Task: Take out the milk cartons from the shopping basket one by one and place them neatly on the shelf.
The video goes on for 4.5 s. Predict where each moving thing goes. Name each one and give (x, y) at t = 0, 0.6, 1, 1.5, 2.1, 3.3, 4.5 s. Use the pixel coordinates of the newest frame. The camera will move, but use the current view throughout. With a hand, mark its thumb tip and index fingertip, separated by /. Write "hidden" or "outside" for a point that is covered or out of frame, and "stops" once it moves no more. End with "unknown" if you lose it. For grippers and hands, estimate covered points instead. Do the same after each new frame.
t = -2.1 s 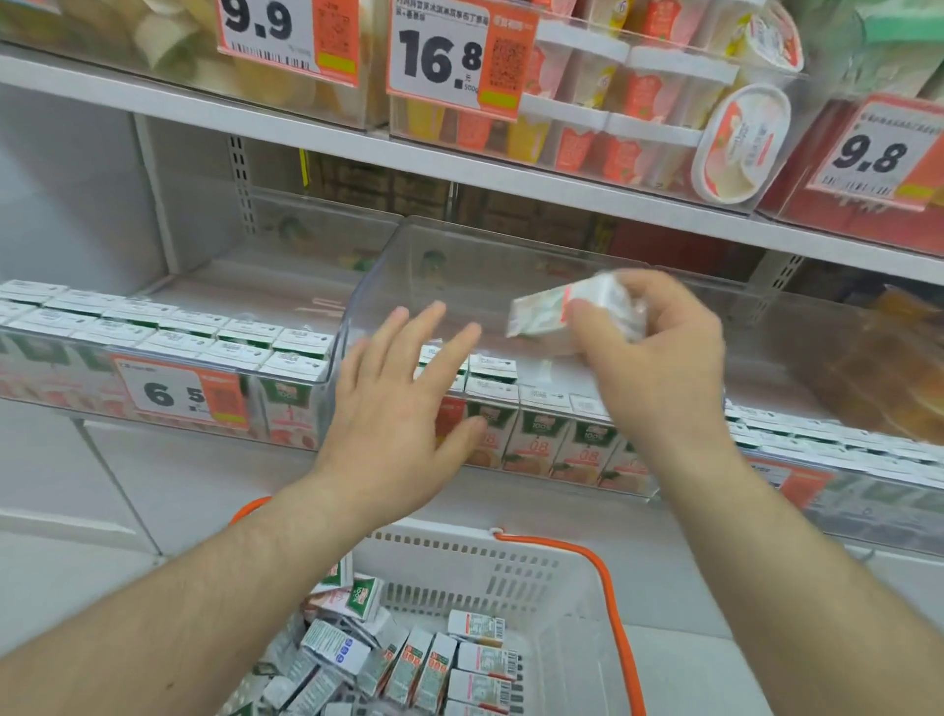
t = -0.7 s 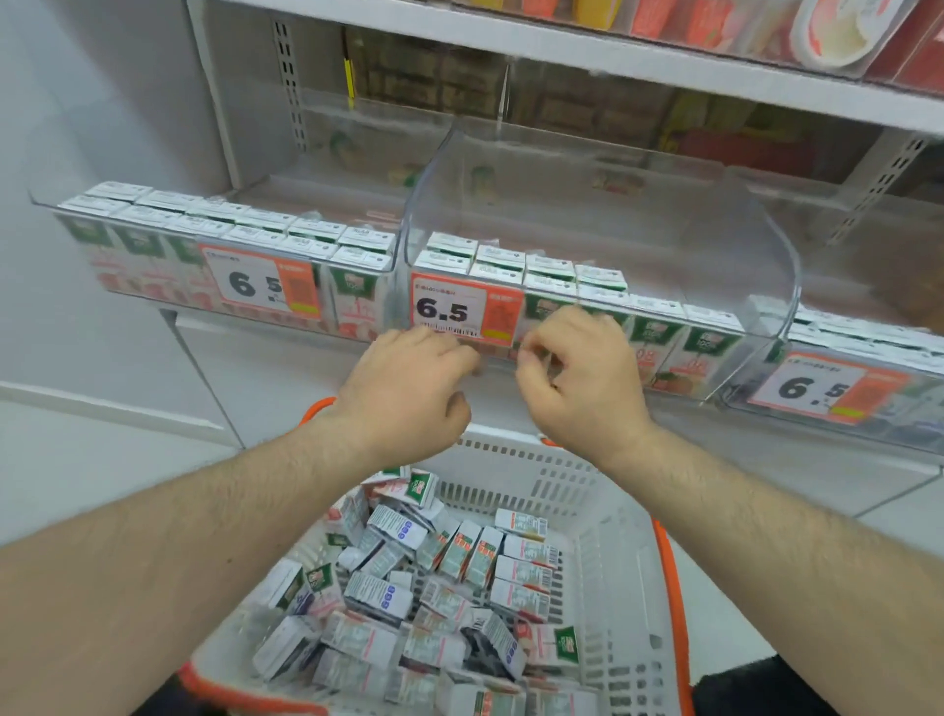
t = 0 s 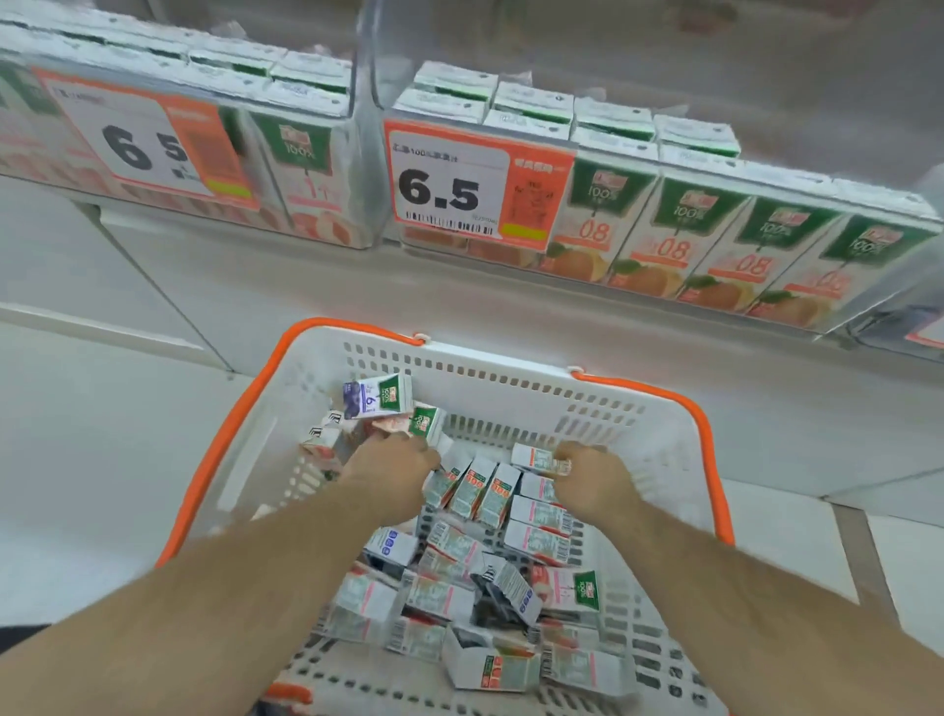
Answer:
white and green carton with orange fruit print: (538, 459) (541, 445) (576, 434) (607, 370) (542, 274) (553, 247) (779, 121)
white carton with purple grape print: hidden hidden (454, 429) (405, 383) hidden hidden hidden
left hand: (413, 485)/(436, 455) (409, 482)/(445, 458) (465, 389)/(466, 382) (436, 299)/(460, 315) (545, 338)/(538, 291) (526, 267)/(492, 228) (527, 268)/(578, 83)
right hand: (562, 481)/(552, 460) (543, 506)/(518, 446) (564, 457)/(559, 386) (673, 452)/(584, 300) (590, 408)/(535, 198) (412, 294)/(559, 149) (777, 115)/(783, 69)

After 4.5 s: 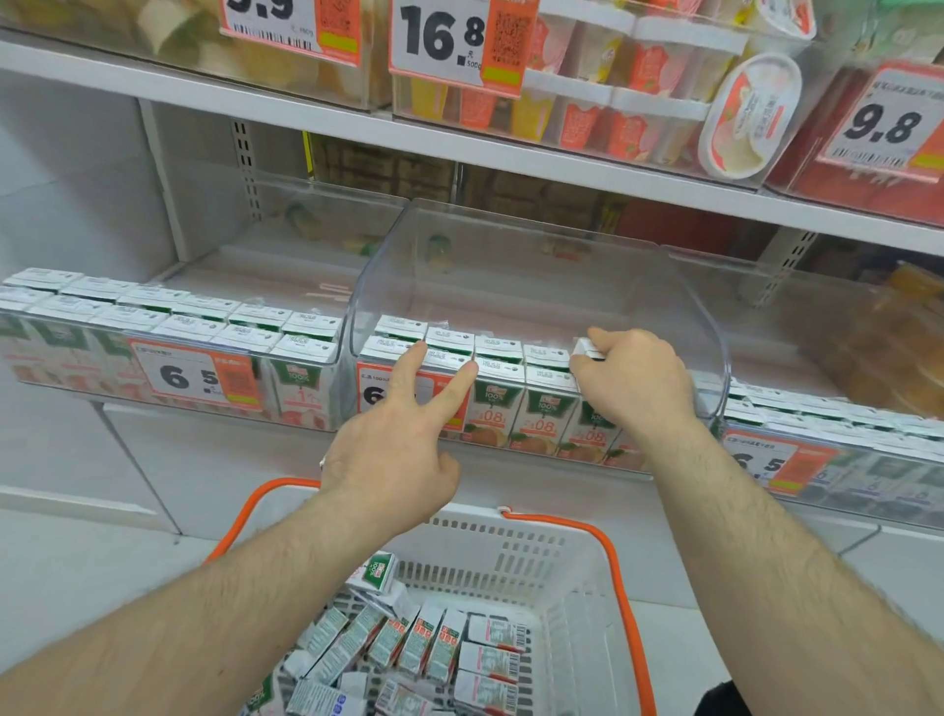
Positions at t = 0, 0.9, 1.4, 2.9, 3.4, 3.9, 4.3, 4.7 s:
white carton with purple grape print: hidden (410, 472) (437, 454) outside (738, 367) (722, 362) stops
left hand: (450, 446)/(469, 347) (437, 378)/(439, 374) (399, 335)/(438, 365) (757, 424)/(715, 357) (721, 389)/(694, 357) (724, 386)/(697, 353) (736, 390)/(704, 364) (615, 470)/(624, 448)
right hand: (586, 352)/(590, 322) (504, 376)/(484, 359) (456, 517)/(417, 444) (919, 311)/(906, 287) (682, 357)/(700, 364) (678, 304)/(666, 374) (737, 277)/(716, 317) (646, 420)/(664, 457)

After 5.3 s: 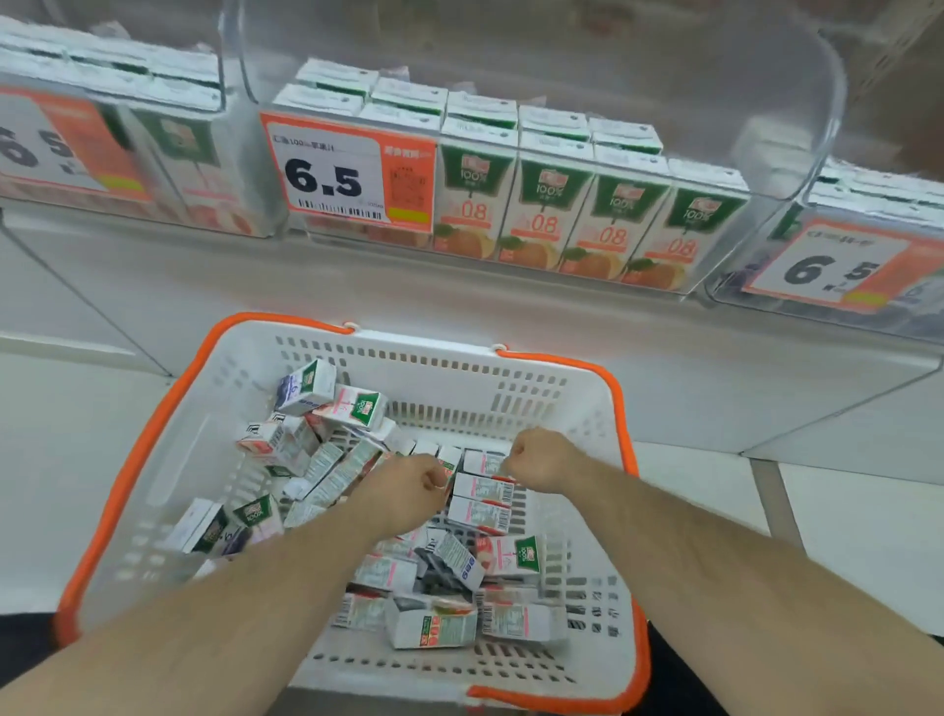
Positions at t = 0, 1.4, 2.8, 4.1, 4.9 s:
white and green carton with pink peach print: (485, 465) (499, 375) (337, 194) outside outside
white carton with purple grape print: (450, 559) (353, 351) (213, 349) outside outside
left hand: (436, 486)/(445, 485) (381, 287)/(382, 301) (377, 280)/(371, 175) outside outside
right hand: (509, 460)/(525, 475) (495, 357)/(519, 365) (450, 152)/(396, 202) outside outside

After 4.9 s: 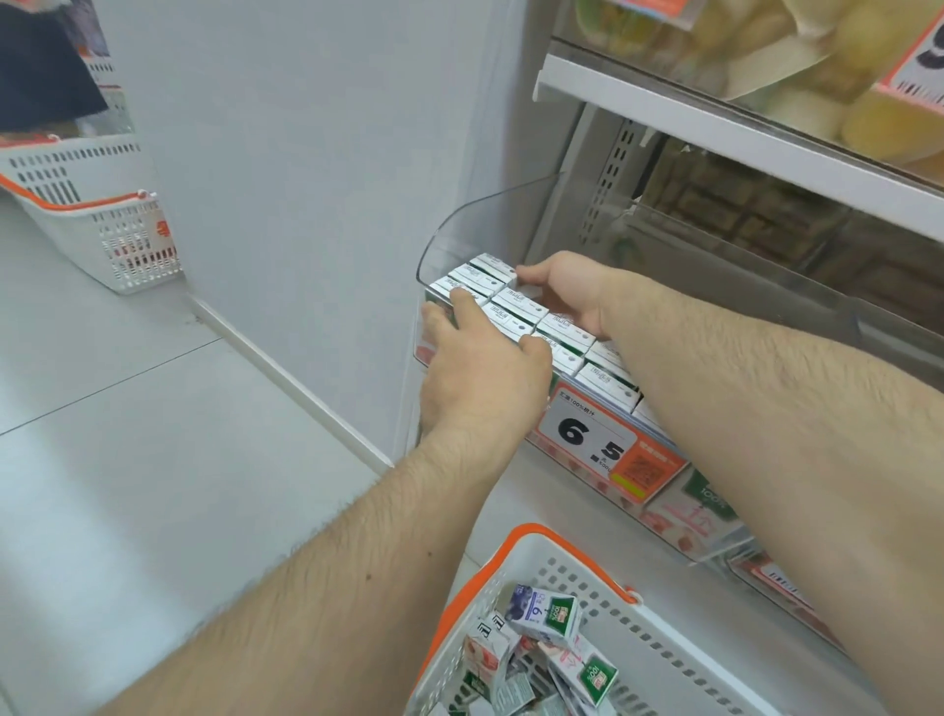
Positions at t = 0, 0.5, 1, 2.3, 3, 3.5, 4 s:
white carton with purple grape print: (537, 438) (570, 429) (874, 604) outside outside outside hidden
left hand: (517, 331)/(456, 284) (561, 299)/(515, 269) (743, 376)/(770, 414) outside outside outside outside
right hand: (510, 276)/(495, 300) (575, 224)/(583, 264) (877, 574)/(829, 509) outside outside outside outside

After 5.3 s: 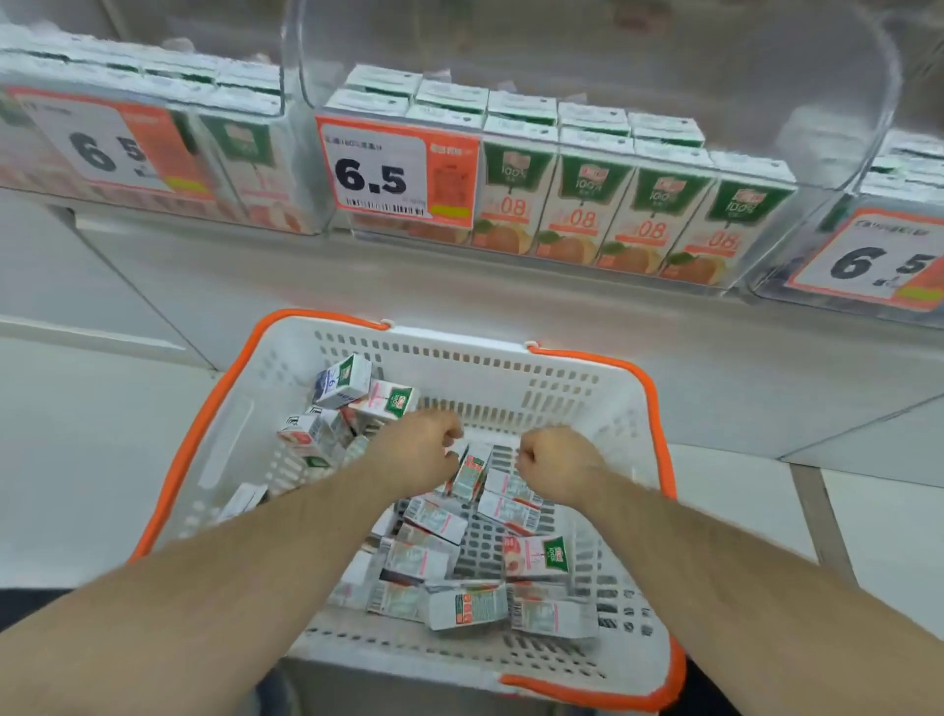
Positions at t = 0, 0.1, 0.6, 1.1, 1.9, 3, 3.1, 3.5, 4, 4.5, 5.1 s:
white and green carton with pink peach print: (510, 486) (510, 486) (504, 484) (508, 484) (506, 326) (414, 214) (423, 208) (372, 154) outside outside (20, 12)
white carton with purple grape print: hidden hidden hidden (376, 454) (314, 316) hidden hidden hidden (10, 112) (12, 126) (26, 122)
left hand: (454, 452)/(459, 431) (445, 475)/(449, 458) (403, 532)/(382, 496) (387, 419)/(392, 445) (375, 254)/(397, 226) (453, 264)/(401, 216) (455, 258)/(383, 215) (372, 218)/(346, 114) (26, 19)/outside outside outside
right hand: (525, 450)/(531, 467) (528, 475)/(526, 476) (502, 528)/(480, 493) (506, 491)/(506, 446) (509, 302)/(497, 273) (475, 235)/(446, 174) (415, 235)/(422, 181) (388, 155)/(395, 114) outside outside (41, 16)/(73, 53)

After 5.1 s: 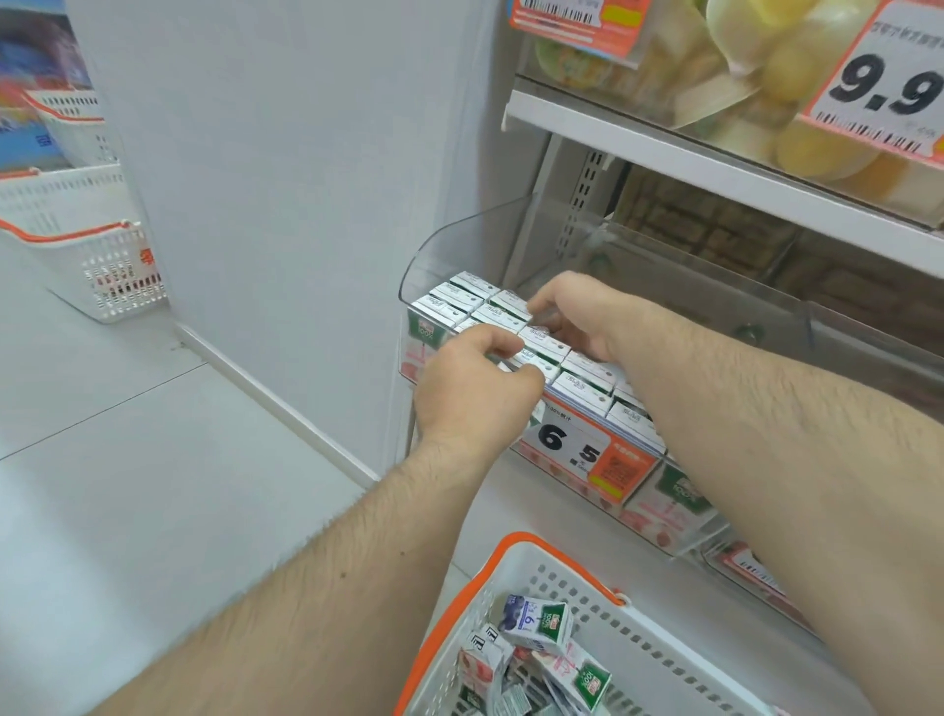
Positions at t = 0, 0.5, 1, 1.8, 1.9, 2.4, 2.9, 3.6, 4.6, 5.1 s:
white carton with purple grape print: (531, 413) (547, 427) (812, 632) outside outside outside outside outside outside outside
left hand: (530, 363)/(526, 345) (549, 326)/(554, 311) (746, 425)/(761, 443) outside outside outside outside outside outside outside
right hand: (529, 317)/(521, 330) (551, 276)/(551, 299) (840, 539)/(831, 528) outside outside outside outside outside outside outside

